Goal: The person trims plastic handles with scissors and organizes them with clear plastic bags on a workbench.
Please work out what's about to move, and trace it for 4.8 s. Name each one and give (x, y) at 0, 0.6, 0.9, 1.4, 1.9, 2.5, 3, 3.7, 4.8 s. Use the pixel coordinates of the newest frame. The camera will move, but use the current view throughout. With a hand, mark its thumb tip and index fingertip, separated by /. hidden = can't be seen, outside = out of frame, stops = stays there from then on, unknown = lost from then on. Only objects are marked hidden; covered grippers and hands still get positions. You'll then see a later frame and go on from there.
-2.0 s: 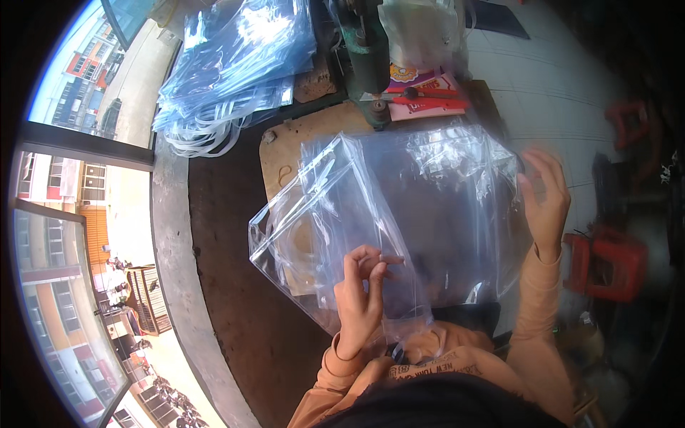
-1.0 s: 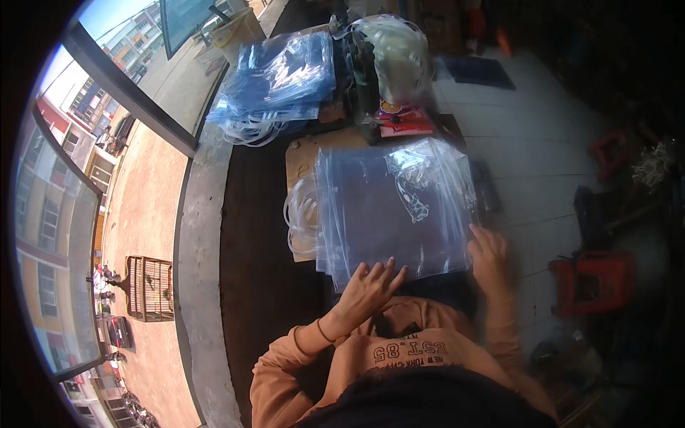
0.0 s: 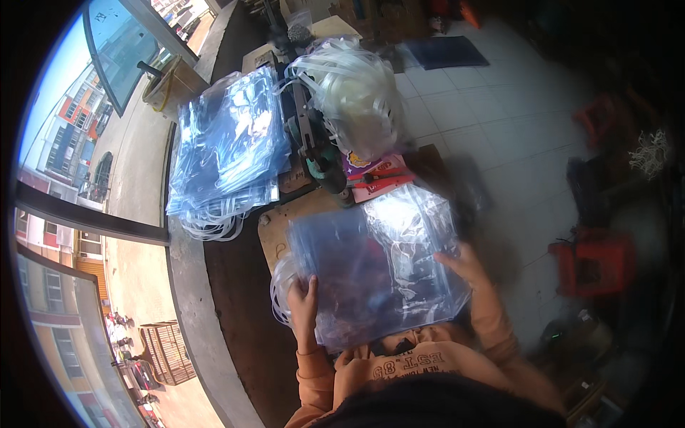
stack of clear plastic bags with handles: (377, 267) (371, 277) (364, 284) (354, 228) (350, 229) (361, 235) (358, 233) (357, 229) (356, 237)
left hand: (313, 279)/(303, 279) (316, 315)/(308, 309) (273, 326)/(263, 310) (270, 266)/(265, 252) (262, 267)/(256, 254) (266, 267)/(259, 254) (271, 260)/(257, 249) stops
right hand: (435, 258)/(436, 242) (455, 283)/(456, 260) (460, 250)/(463, 225) (455, 212)/(456, 182) (460, 214)/(465, 170) (451, 290)/(489, 271) (449, 289)/(466, 289) (446, 287)/(465, 287) (438, 300)/(464, 274)

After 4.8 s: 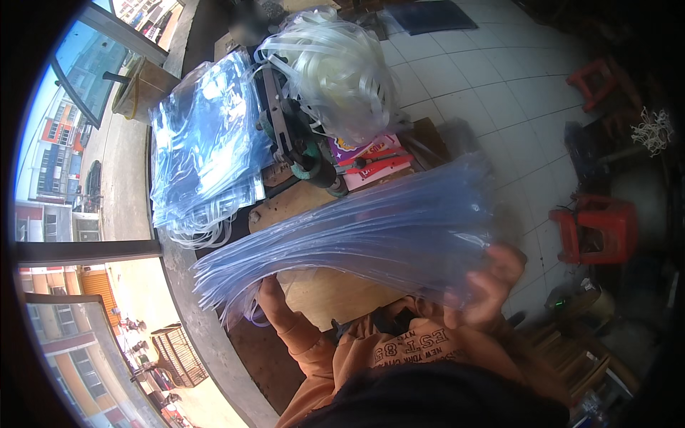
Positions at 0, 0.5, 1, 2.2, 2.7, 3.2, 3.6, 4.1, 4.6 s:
stack of clear plastic bags with handles: (351, 233) (351, 232) (344, 224) (347, 231) (348, 228) (350, 229) (346, 224) (351, 224) (379, 271)
left hand: (266, 265)/(253, 251) (268, 264)/(256, 251) (270, 263)/(245, 248) (266, 263)/(253, 249) (265, 262)/(253, 247) (269, 261)/(251, 244) (270, 258)/(253, 243) (271, 288)/(252, 274) (309, 260)/(304, 255)
right hand: (442, 301)/(469, 274) (436, 308)/(465, 275) (450, 300)/(502, 209) (463, 295)/(493, 193) (454, 290)/(483, 210) (468, 282)/(488, 172) (464, 274)/(480, 185) (474, 246)/(466, 211) (443, 244)/(440, 227)

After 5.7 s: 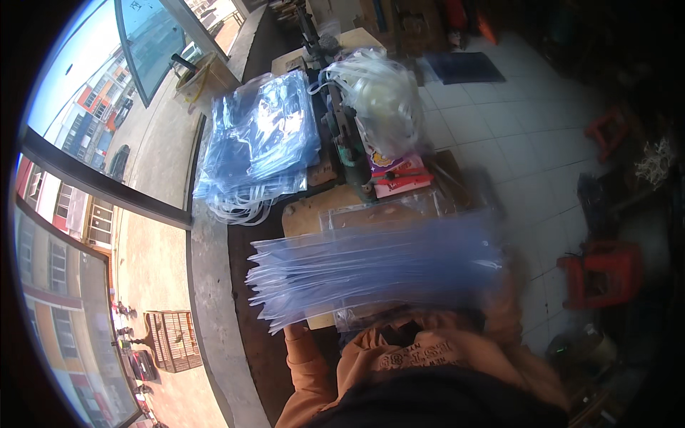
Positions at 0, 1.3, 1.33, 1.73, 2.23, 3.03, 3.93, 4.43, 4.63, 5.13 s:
stack of clear plastic bags with handles: (377, 267) (544, 265) (542, 265) (521, 205) (482, 187) stops
clear plastic bag with handles: (262, 128) (262, 128) (262, 128) (262, 128) (262, 128) (262, 128) (270, 120) (280, 125) (280, 130) (281, 133)
left hand: (300, 272)/(293, 260) (427, 251)/(431, 227) (428, 252)/(432, 226) (428, 251)/(430, 228) (427, 250)/(429, 227) (428, 244)/(429, 222) (273, 134)/(273, 135) (297, 164)/(289, 164) (313, 187)/(300, 166) (261, 182)/(260, 176)
right hand: (459, 258)/(456, 233) (562, 281)/(561, 284) (559, 280)/(559, 284) (538, 226)/(538, 227) (518, 236)/(517, 234) (473, 231)/(479, 219) unknown

